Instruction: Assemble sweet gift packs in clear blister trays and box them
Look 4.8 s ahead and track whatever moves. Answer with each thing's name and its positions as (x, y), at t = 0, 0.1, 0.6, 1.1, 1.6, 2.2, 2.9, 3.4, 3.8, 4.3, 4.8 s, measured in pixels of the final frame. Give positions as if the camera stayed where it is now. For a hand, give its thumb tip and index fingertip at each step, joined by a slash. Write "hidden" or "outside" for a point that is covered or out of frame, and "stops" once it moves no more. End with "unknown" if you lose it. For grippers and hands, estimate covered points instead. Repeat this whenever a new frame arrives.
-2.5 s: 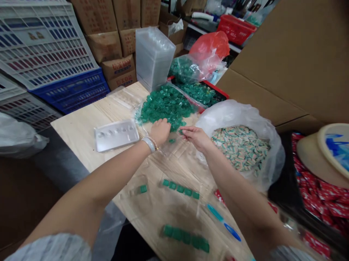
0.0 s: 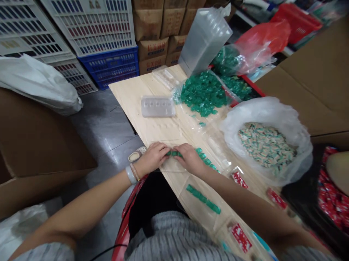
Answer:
green square sweet: hidden hidden hidden (215, 119) (221, 114) (166, 153) (166, 152) (169, 151) hidden hidden hidden
green square sweet: hidden hidden hidden hidden hidden (149, 150) (156, 152) (158, 153) (169, 151) (171, 148) (171, 154)
left hand: (169, 157)/(172, 151) (169, 157)/(174, 150) (204, 107)/(203, 111) (217, 110)/(219, 110) (213, 113)/(218, 113) (152, 152)/(155, 146) (154, 153)/(162, 149) (158, 155)/(166, 147) (170, 149)/(169, 146) (171, 152)/(168, 149) (171, 152)/(171, 152)
right hand: (173, 157)/(171, 150) (173, 158)/(172, 152) (203, 121)/(203, 122) (216, 119)/(211, 116) (220, 116)/(222, 113) (168, 155)/(164, 151) (169, 155)/(165, 152) (171, 153)/(169, 150) (166, 155)/(167, 153) (172, 143)/(175, 151) (170, 146)/(172, 151)

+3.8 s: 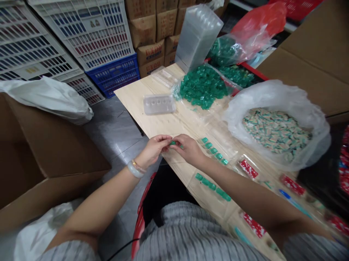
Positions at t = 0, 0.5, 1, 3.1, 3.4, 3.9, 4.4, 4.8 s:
clear blister tray for green sweets: (170, 152) (170, 152) (172, 152) (195, 133) (207, 171) (227, 197) (234, 216) (222, 204)
clear blister tray for green sweets: (213, 188) (213, 188) (213, 188) (278, 189) (252, 178) stops
blister tray with red packet and blue stick: (252, 232) (252, 232) (252, 232) (252, 232) (252, 232) (252, 232) (247, 223) (233, 208)
left hand: (173, 140)/(172, 138) (175, 143)/(172, 141) (174, 142)/(174, 143) (204, 142)/(207, 129) (239, 171)/(225, 159) (267, 202)/(252, 189) (259, 225)/(263, 208) (242, 202)/(243, 191)
right hand: (170, 146)/(171, 145) (174, 134)/(178, 142) (173, 138)/(176, 143) (300, 200)/(283, 190) (264, 177)/(261, 163) (305, 213)/(296, 199) (295, 256)/(297, 250) (280, 241)/(277, 231)

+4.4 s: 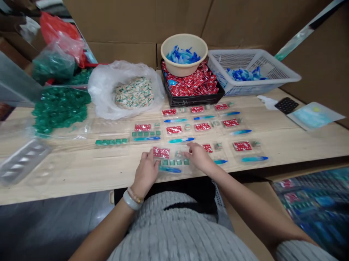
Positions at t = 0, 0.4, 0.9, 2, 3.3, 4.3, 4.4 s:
clear blister tray for green sweets: (172, 162) (162, 164) stops
clear blister tray for green sweets: (112, 143) (112, 143) (112, 143) (110, 170) (124, 165) stops
clear blister tray for green sweets: (49, 177) (49, 177) (49, 177) (49, 177) (49, 177) (66, 169) (69, 170)
blister tray with red packet and blue stick: (170, 160) (161, 161) (163, 161) (168, 157) stops
green square sweet: hidden hidden hidden hidden (38, 137) (61, 161) (65, 162)
left hand: (157, 160)/(154, 148) (143, 159)/(144, 150) (144, 161)/(145, 150) (88, 192)/(91, 184) (45, 131)/(45, 129) (63, 162)/(65, 156) (68, 162)/(69, 159)
right hand: (183, 152)/(185, 147) (175, 153)/(175, 148) (168, 156)/(171, 148) (114, 181)/(104, 164) (65, 125)/(67, 126) (74, 150)/(77, 147) (71, 152)/(76, 148)

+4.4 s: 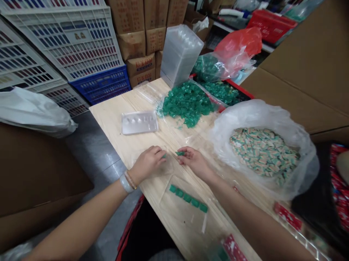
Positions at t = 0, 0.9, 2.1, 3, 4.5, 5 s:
clear blister tray for green sweets: (158, 164) (158, 171) stops
green square sweet: (180, 153) (175, 154) (168, 164) (170, 168) stops
green square sweet: (164, 156) hidden hidden (165, 169) stops
left hand: (165, 160)/(167, 156) (172, 161)/(171, 158) (164, 170)/(166, 167) (162, 174)/(166, 170) (174, 106)/(176, 103) (178, 109)/(180, 110)
right hand: (177, 158)/(178, 153) (175, 157)/(173, 154) (170, 167)/(166, 166) (169, 174)/(165, 166) (184, 102)/(182, 101) (181, 112)/(180, 108)

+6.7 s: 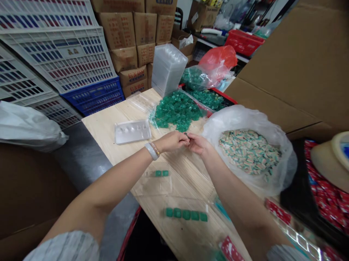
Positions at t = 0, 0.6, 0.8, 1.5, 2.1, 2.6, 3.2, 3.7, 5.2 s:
clear blister tray for green sweets: (187, 216) (187, 216) (187, 216) (187, 216) (187, 216) (187, 216) (187, 216) (187, 216) (179, 215)
clear blister tray for green sweets: (153, 178) (153, 178) (153, 178) (153, 178) (153, 178) (153, 178) (153, 178) (151, 181) (147, 167)
green square sweet: (187, 136) (153, 171) (149, 176) (146, 173) (152, 180) (146, 181) hidden hidden hidden
green square sweet: hidden hidden hidden (141, 172) (129, 172) (136, 180) (141, 181) (140, 184) hidden
left hand: (186, 142)/(187, 147) (162, 132)/(161, 141) (145, 168)/(147, 172) (139, 160)/(148, 163) (128, 173)/(127, 166) (139, 181)/(138, 174) (138, 183)/(137, 179) (139, 190)/(141, 183) (132, 187)/(142, 184)
right hand: (184, 132)/(184, 134) (156, 174)/(149, 169) (152, 177)/(146, 176) (146, 177)/(144, 170) (151, 177)/(153, 176) (151, 184)/(148, 187) (141, 185)/(139, 180) (143, 187)/(144, 184) outside/(177, 246)

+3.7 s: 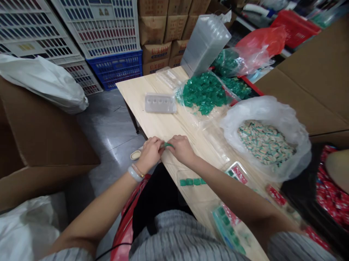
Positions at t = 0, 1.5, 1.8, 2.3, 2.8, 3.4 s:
clear blister tray for green sweets: (195, 183) (192, 175) (242, 195) (290, 214) (289, 207) (311, 221)
clear blister tray for green sweets: (168, 149) (167, 135) (188, 144) (249, 171) (240, 188) (250, 215)
blister tray with red packet and blue stick: (279, 203) (279, 203) (279, 203) (279, 203) (279, 203) (267, 223)
left hand: (164, 149)/(166, 145) (160, 145)/(173, 142) unknown
right hand: (167, 147)/(168, 146) (193, 199)/(191, 191) (266, 236)/(255, 220) (314, 214)/(308, 204) (291, 223)/(292, 209) (309, 256)/(327, 251)

